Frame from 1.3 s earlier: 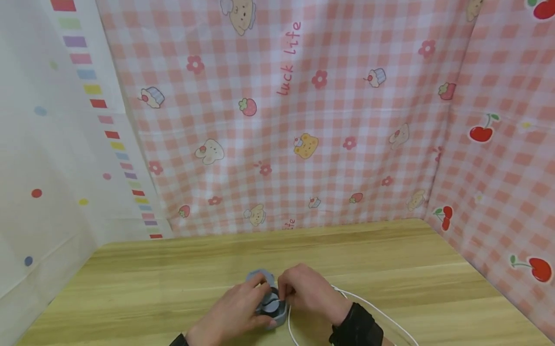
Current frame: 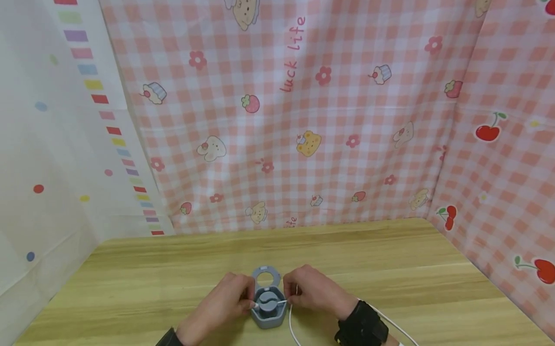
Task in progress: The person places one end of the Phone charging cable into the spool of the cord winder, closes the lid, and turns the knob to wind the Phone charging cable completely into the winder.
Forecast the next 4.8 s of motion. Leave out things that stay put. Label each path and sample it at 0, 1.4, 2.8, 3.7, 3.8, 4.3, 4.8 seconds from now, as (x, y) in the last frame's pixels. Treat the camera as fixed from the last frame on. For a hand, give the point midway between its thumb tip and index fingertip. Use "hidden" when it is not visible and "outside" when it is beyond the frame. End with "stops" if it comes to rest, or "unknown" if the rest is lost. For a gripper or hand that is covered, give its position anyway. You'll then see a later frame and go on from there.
gray hexagonal cord winder: (269, 306) (269, 306) (271, 303) (284, 283) (288, 279) (287, 281) (281, 278)
white phone charging cable: (290, 315) (290, 315) (291, 318) (291, 320) (292, 318) (291, 319) (335, 287)
left hand: (253, 298) (250, 300) (257, 296) (265, 270) (266, 266) (275, 273) (271, 272)
right hand: (287, 294) (284, 286) (278, 289) (283, 282) (286, 279) (287, 278) (298, 246)

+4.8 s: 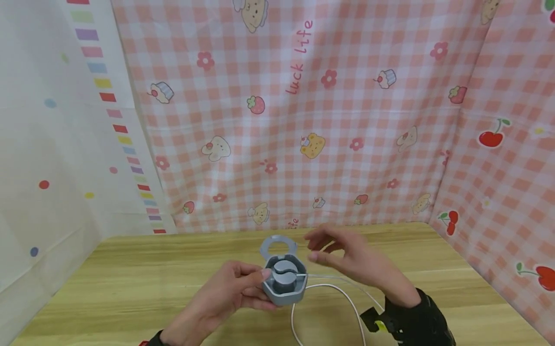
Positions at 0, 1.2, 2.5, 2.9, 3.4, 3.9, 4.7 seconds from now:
gray hexagonal cord winder: (284, 279) (288, 278) (279, 271) (282, 273) (293, 263) (309, 254) (323, 231)
white phone charging cable: (338, 288) (339, 289) (306, 290) (295, 316) (296, 307) (308, 289) (273, 244)
left hand: (275, 272) (276, 266) (273, 260) (274, 260) (260, 257) (243, 259) (251, 274)
right hand: (302, 247) (295, 245) (284, 253) (272, 268) (284, 256) (297, 250) (310, 226)

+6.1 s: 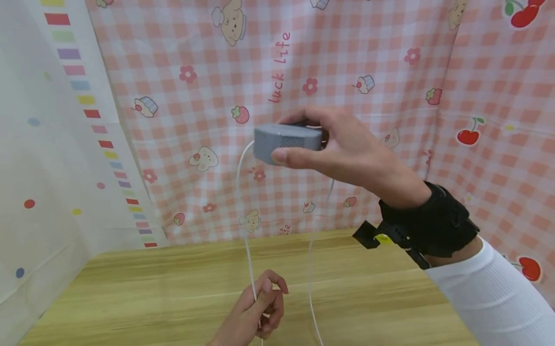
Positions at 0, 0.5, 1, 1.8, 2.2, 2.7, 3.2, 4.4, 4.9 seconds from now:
gray hexagonal cord winder: (287, 143) (267, 135) (279, 115) (268, 142) (270, 158) (273, 150) (275, 151) (280, 235) (282, 278)
white phone charging cable: (241, 202) (244, 206) (250, 197) (222, 230) (228, 191) (227, 230) (239, 243) (245, 277) (243, 313)
left hand: (277, 278) (291, 272) (293, 285) (244, 154) (239, 153) (240, 153) (242, 155) (267, 216) (272, 260)
right hand: (276, 145) (261, 135) (268, 115) (256, 145) (257, 159) (260, 152) (263, 152) (268, 233) (270, 275)

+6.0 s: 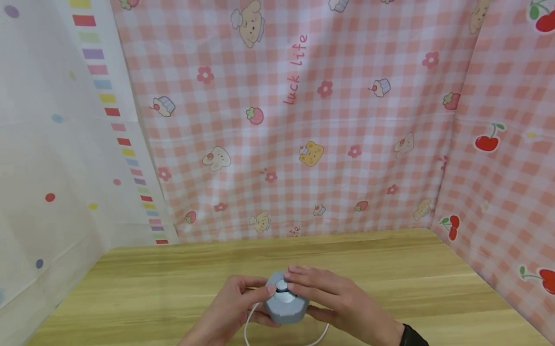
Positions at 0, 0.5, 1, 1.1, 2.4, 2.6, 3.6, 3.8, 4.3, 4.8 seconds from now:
gray hexagonal cord winder: (286, 298) (287, 300) (291, 295) (291, 295) (292, 288) (292, 289) (296, 313) (298, 316) (299, 316) (295, 309)
white phone charging cable: (247, 322) (248, 323) (255, 328) (255, 328) (329, 328) (330, 328) (336, 273) (337, 269) (339, 269) (327, 326)
left hand: (279, 282) (280, 283) (281, 272) (281, 271) (284, 280) (283, 278) (290, 301) (292, 303) (294, 301) (287, 295)
right hand: (294, 295) (293, 297) (296, 293) (297, 292) (300, 280) (301, 276) (291, 310) (294, 311) (303, 299) (297, 301)

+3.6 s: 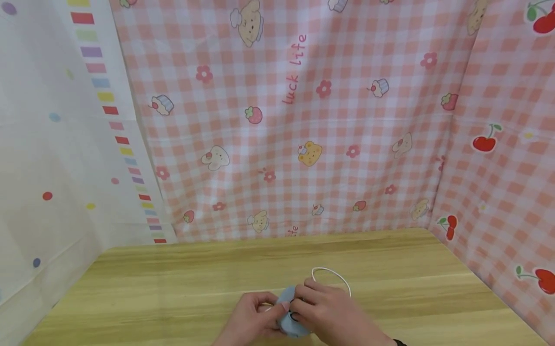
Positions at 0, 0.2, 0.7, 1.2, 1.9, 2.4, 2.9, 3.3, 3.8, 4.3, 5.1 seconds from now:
gray hexagonal cord winder: (294, 312) (296, 315) (297, 315) (293, 309) (293, 307) (291, 312) (289, 301) (292, 310) (291, 310) (292, 307) (287, 316)
white phone charging cable: (334, 272) (335, 268) (337, 268) (324, 325) (349, 282) (258, 332) (256, 331) (262, 330) (256, 332) (268, 299) (254, 327)
right hand: (289, 309) (292, 310) (301, 298) (294, 300) (293, 296) (289, 310) (288, 293) (290, 301) (290, 297) (290, 289) (284, 320)

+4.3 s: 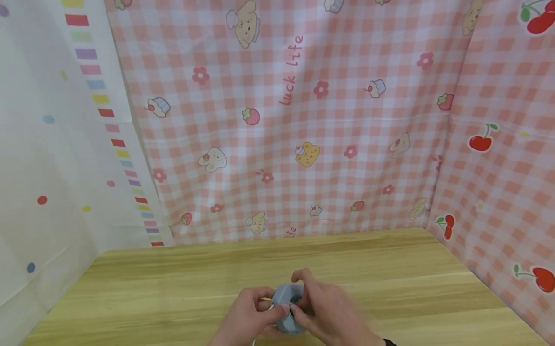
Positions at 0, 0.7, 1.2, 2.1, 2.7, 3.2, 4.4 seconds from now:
gray hexagonal cord winder: (290, 309) (286, 319) (288, 314) (287, 321) (295, 309) (290, 319) (296, 325)
white phone charging cable: (266, 301) (253, 330) (270, 308) (273, 309) (275, 310) hidden hidden
right hand: (289, 290) (283, 323) (287, 309) (286, 327) (299, 294) (289, 327) (293, 321)

